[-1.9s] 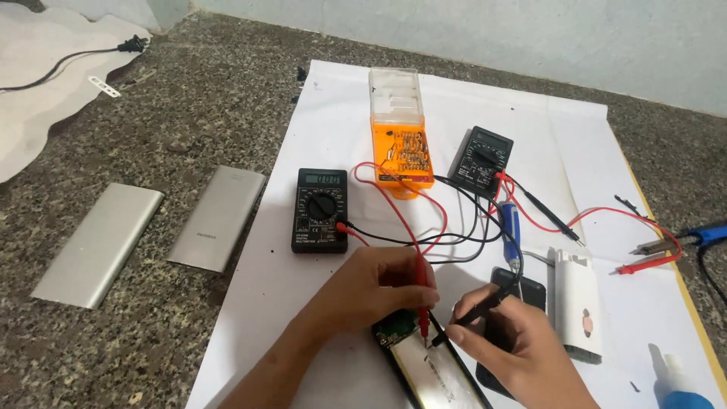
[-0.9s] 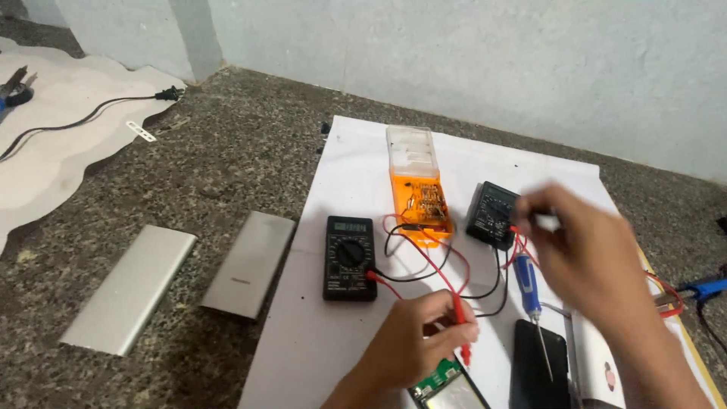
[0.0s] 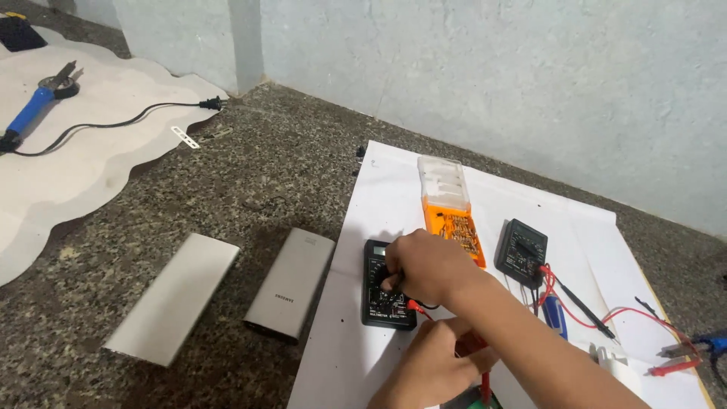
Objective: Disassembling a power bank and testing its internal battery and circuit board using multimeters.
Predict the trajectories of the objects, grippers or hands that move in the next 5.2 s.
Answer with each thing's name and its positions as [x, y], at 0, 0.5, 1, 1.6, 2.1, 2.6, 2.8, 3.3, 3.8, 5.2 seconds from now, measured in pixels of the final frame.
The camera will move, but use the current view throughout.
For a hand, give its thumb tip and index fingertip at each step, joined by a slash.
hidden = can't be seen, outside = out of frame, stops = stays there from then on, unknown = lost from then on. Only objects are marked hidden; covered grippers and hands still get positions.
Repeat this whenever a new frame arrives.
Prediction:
red multimeter probe: [485, 373] [462, 356] [464, 362] [465, 362] [487, 364] [450, 350] [458, 351] [464, 352] stops
black multimeter probe: [452, 236] [415, 243] [396, 244] [394, 245] [582, 188] [558, 367] [552, 370] [540, 371] [540, 374] [598, 371]
left hand: [494, 354]/[494, 352] [474, 352]/[468, 349] [474, 354]/[462, 358] [474, 357]/[455, 362] [497, 358]/[484, 369] [460, 337]/[453, 349] [467, 346]/[463, 351] [474, 349]/[465, 353] [480, 353]/[471, 355] [480, 348]/[473, 352]
right hand: [386, 284]/[395, 276] [412, 286]/[402, 279] [403, 283]/[401, 281] [393, 277]/[398, 280] [558, 197]/[532, 218] [562, 361]/[558, 365] [544, 371]/[542, 365] [521, 377]/[523, 377] [522, 379]/[524, 377] [569, 377]/[558, 367]

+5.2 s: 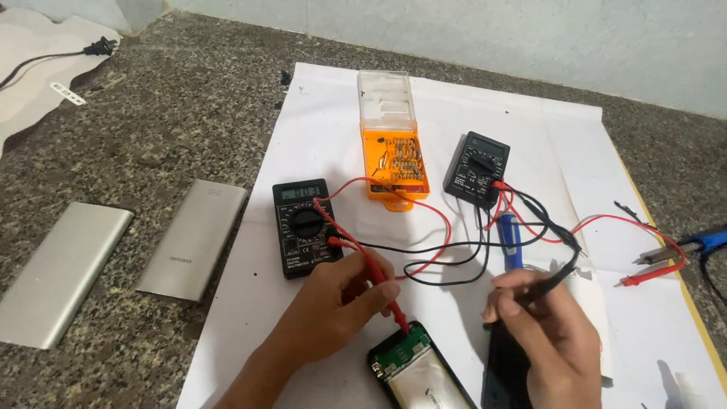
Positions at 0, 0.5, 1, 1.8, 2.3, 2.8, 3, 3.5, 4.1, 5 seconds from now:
red multimeter probe: [384, 290] [369, 277] [362, 272] [367, 272] [374, 283] [385, 292] [385, 294] [392, 294] stops
black multimeter probe: [534, 292] [480, 333] [478, 340] [475, 342] [561, 280] [475, 301] [489, 295] [479, 302] [476, 299] [473, 300]
left hand: [395, 283]/[394, 288] [383, 267]/[381, 287] [372, 255]/[373, 276] [377, 259]/[378, 279] [386, 271]/[384, 286] [399, 288]/[396, 292] [400, 290]/[396, 294] [409, 300]/[402, 302] stops
right hand: [500, 302]/[491, 293] [452, 344]/[433, 345] [450, 351]/[425, 343] [455, 343]/[426, 340] [559, 276]/[540, 263] [478, 291]/[467, 287] [485, 286]/[479, 279] [482, 284]/[472, 290] [473, 286]/[466, 294] [471, 287]/[464, 296]

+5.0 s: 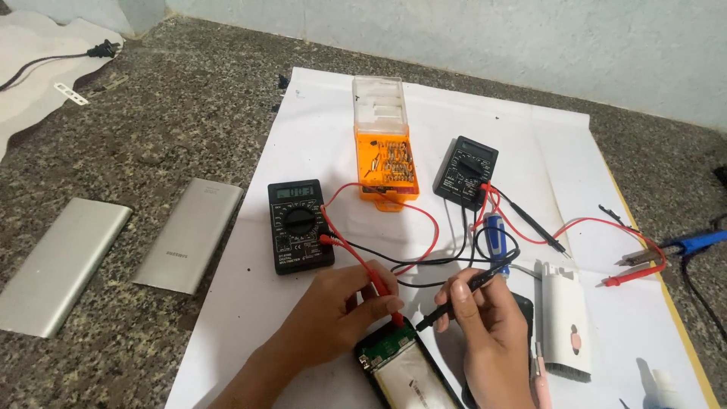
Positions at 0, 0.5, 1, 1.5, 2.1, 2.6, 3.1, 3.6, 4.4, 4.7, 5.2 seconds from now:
left hand: [399, 299]/[395, 301] [397, 299]/[395, 299] [400, 299]/[396, 302] [402, 301]/[395, 302] [398, 298]/[394, 298] [394, 295]/[390, 286] [392, 304]/[390, 299] stops
right hand: [457, 284]/[451, 293] [448, 287]/[444, 296] [445, 288]/[445, 298] [448, 289]/[443, 295] [467, 285]/[458, 292] [452, 296]/[453, 286] [444, 298]/[447, 287] [432, 302]/[438, 302] [428, 310]/[434, 308] stops

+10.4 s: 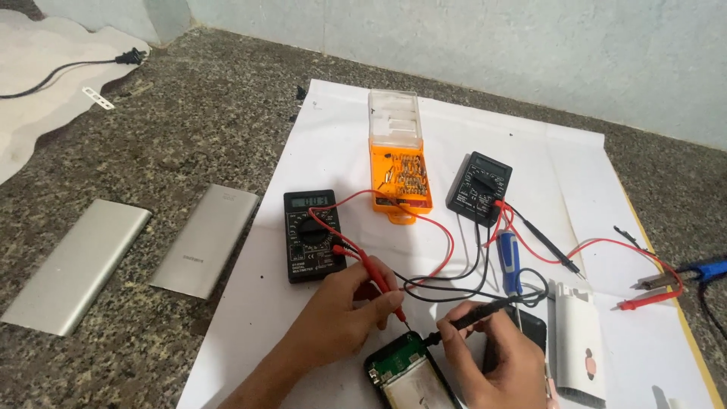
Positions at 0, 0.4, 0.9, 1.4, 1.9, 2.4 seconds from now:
red multimeter probe: [383, 286] [386, 290] [387, 292] [359, 336] [325, 371] [337, 393]
black multimeter probe: [468, 319] [463, 322] [462, 320] [489, 339] [470, 394] [465, 397]
left hand: [400, 294]/[393, 297] [406, 299]/[398, 301] [404, 301]/[397, 302] [385, 347]/[381, 343] [352, 375]/[345, 370] [358, 403]/[352, 397]
right hand: [443, 326]/[448, 329] [440, 328]/[452, 342] [439, 329]/[449, 336] [475, 344]/[481, 338] [466, 398]/[475, 378] outside/[463, 396]

